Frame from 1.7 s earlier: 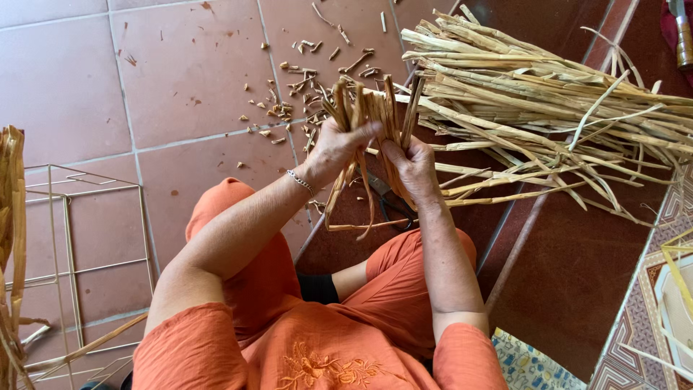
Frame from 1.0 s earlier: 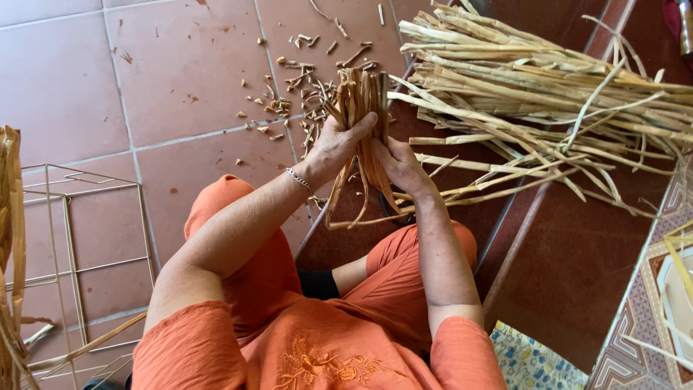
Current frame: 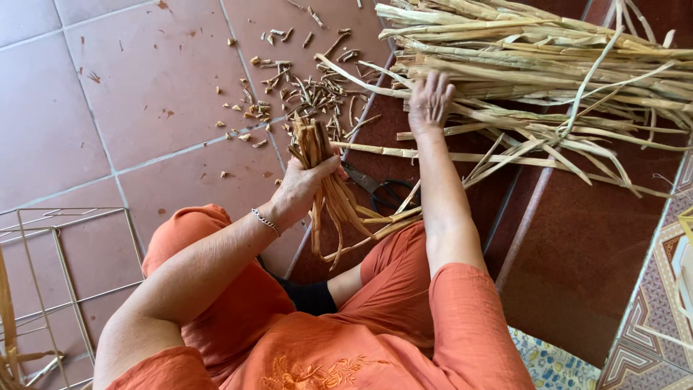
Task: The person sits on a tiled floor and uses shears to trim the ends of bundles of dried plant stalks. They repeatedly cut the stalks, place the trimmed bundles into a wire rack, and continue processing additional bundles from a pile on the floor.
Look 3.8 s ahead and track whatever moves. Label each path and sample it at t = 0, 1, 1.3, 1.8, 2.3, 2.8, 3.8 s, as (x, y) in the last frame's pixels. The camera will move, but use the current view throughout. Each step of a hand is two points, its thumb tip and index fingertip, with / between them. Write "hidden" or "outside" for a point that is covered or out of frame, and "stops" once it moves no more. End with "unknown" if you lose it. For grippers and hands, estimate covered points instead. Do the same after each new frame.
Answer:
handful of dried plant stalks: (322, 168) (310, 139) (324, 154) (322, 173) (315, 172) (323, 142) (153, 105)
left hand: (336, 158)/(338, 152) (298, 118)/(302, 104) (329, 143)/(334, 135) (331, 162)/(335, 156) (330, 161)/(331, 160) (325, 133)/(332, 125) (76, 64)/(91, 65)
right hand: (420, 90)/(419, 86) (401, 190)/(403, 183) (382, 163)/(385, 165) (371, 169)/(366, 170) (389, 141)/(391, 145) (365, 165)/(364, 164) (402, 213)/(407, 195)

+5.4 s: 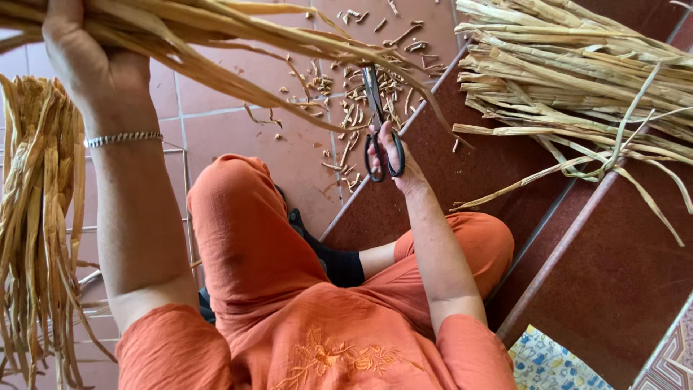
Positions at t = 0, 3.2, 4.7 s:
handful of dried plant stalks: (173, 30) hidden (342, 112)
black metal shears: (378, 125) (331, 195) (388, 120)
right hand: (391, 127)/(369, 132) (334, 208)/(335, 192) (384, 138)/(378, 125)

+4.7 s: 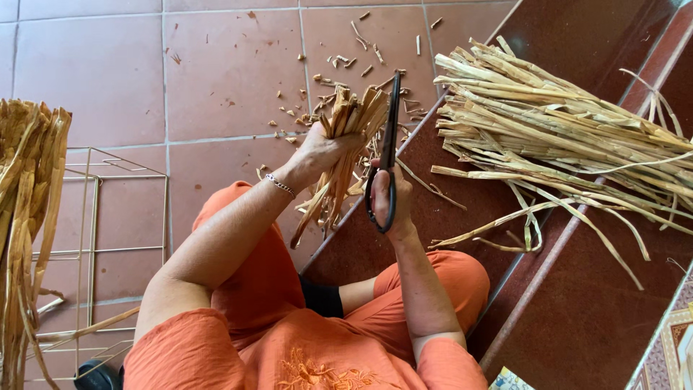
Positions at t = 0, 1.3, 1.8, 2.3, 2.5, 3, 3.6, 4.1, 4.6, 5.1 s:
handful of dried plant stalks: (344, 146) (340, 150) (339, 150) (342, 151) (341, 149) (342, 149) (362, 151) (361, 154) (355, 136) (355, 142)
black metal shears: (388, 157) (380, 167) (383, 168) (383, 169) (382, 167) (384, 166) (423, 133) (452, 124) (395, 154) (403, 159)
left hand: (363, 137)/(363, 131) (361, 131)/(364, 128) (361, 134)/(359, 122) (367, 149)/(365, 131) (366, 148)/(362, 133) (368, 147)/(365, 134) (386, 163)/(400, 135) (385, 156)/(388, 143) (377, 127)/(374, 123) (380, 137)/(380, 127)
right hand: (381, 172)/(375, 160) (380, 189)/(371, 162) (384, 191)/(368, 165) (378, 193)/(372, 161) (379, 193)/(371, 162) (377, 186)/(371, 168) (377, 155)/(407, 132) (408, 143)/(428, 122) (391, 178)/(384, 154) (395, 174)/(387, 161)

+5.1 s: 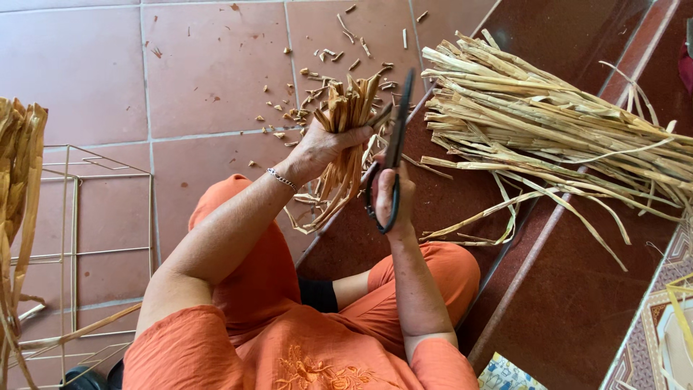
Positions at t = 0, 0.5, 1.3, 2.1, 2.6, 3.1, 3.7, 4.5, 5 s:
handful of dried plant stalks: (345, 139) (359, 137) (352, 146) (342, 138) (352, 136) (364, 147) (350, 142) (344, 133) (355, 133)
black metal shears: (393, 155) (412, 122) (437, 114) (391, 153) (414, 140) (441, 127) (439, 130) (389, 153) (419, 131)
left hand: (371, 134)/(371, 123) (375, 151)/(384, 136) (378, 148)/(382, 130) (367, 129)/(366, 119) (378, 141)/(380, 124) (383, 160)/(391, 129) (374, 139)/(380, 130) (366, 127)/(371, 119) (379, 135)/(385, 119)
right hand: (386, 170)/(378, 158) (367, 146)/(395, 123) (395, 134)/(413, 115) (390, 175)/(377, 160) (369, 162)/(391, 144) (395, 139)/(420, 119) (408, 144)/(413, 130) (385, 174)/(375, 159) (375, 147)/(398, 127)

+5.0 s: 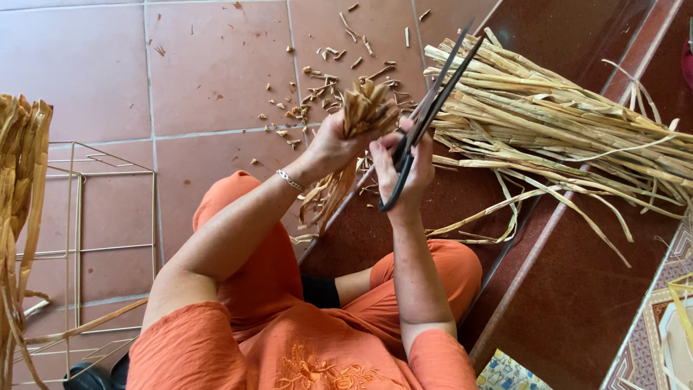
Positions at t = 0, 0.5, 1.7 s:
black metal shears: (420, 128) (450, 111) (390, 153)
left hand: (380, 132)/(386, 116) (376, 148)/(379, 110) (366, 125)/(368, 111)
right hand: (376, 144)/(399, 125) (403, 125)/(427, 106) (384, 172)/(379, 151)

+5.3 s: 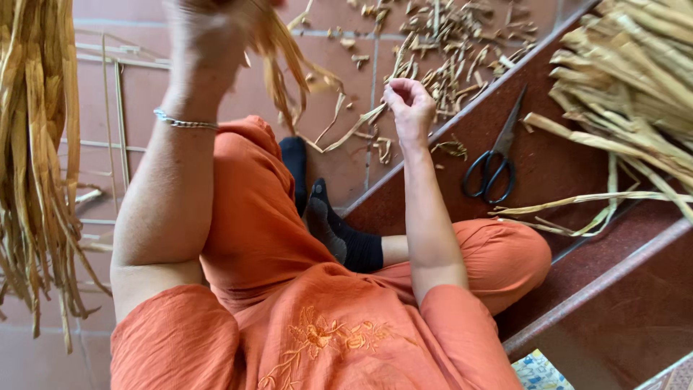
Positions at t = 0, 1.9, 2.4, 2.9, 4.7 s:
handful of dried plant stalks: (271, 43) (362, 3) (117, 155) outside hidden
right hand: (388, 93)/(393, 84) (381, 126)/(398, 102) (384, 165)/(388, 153) (392, 174)/(395, 168) (628, 190)/(650, 214)

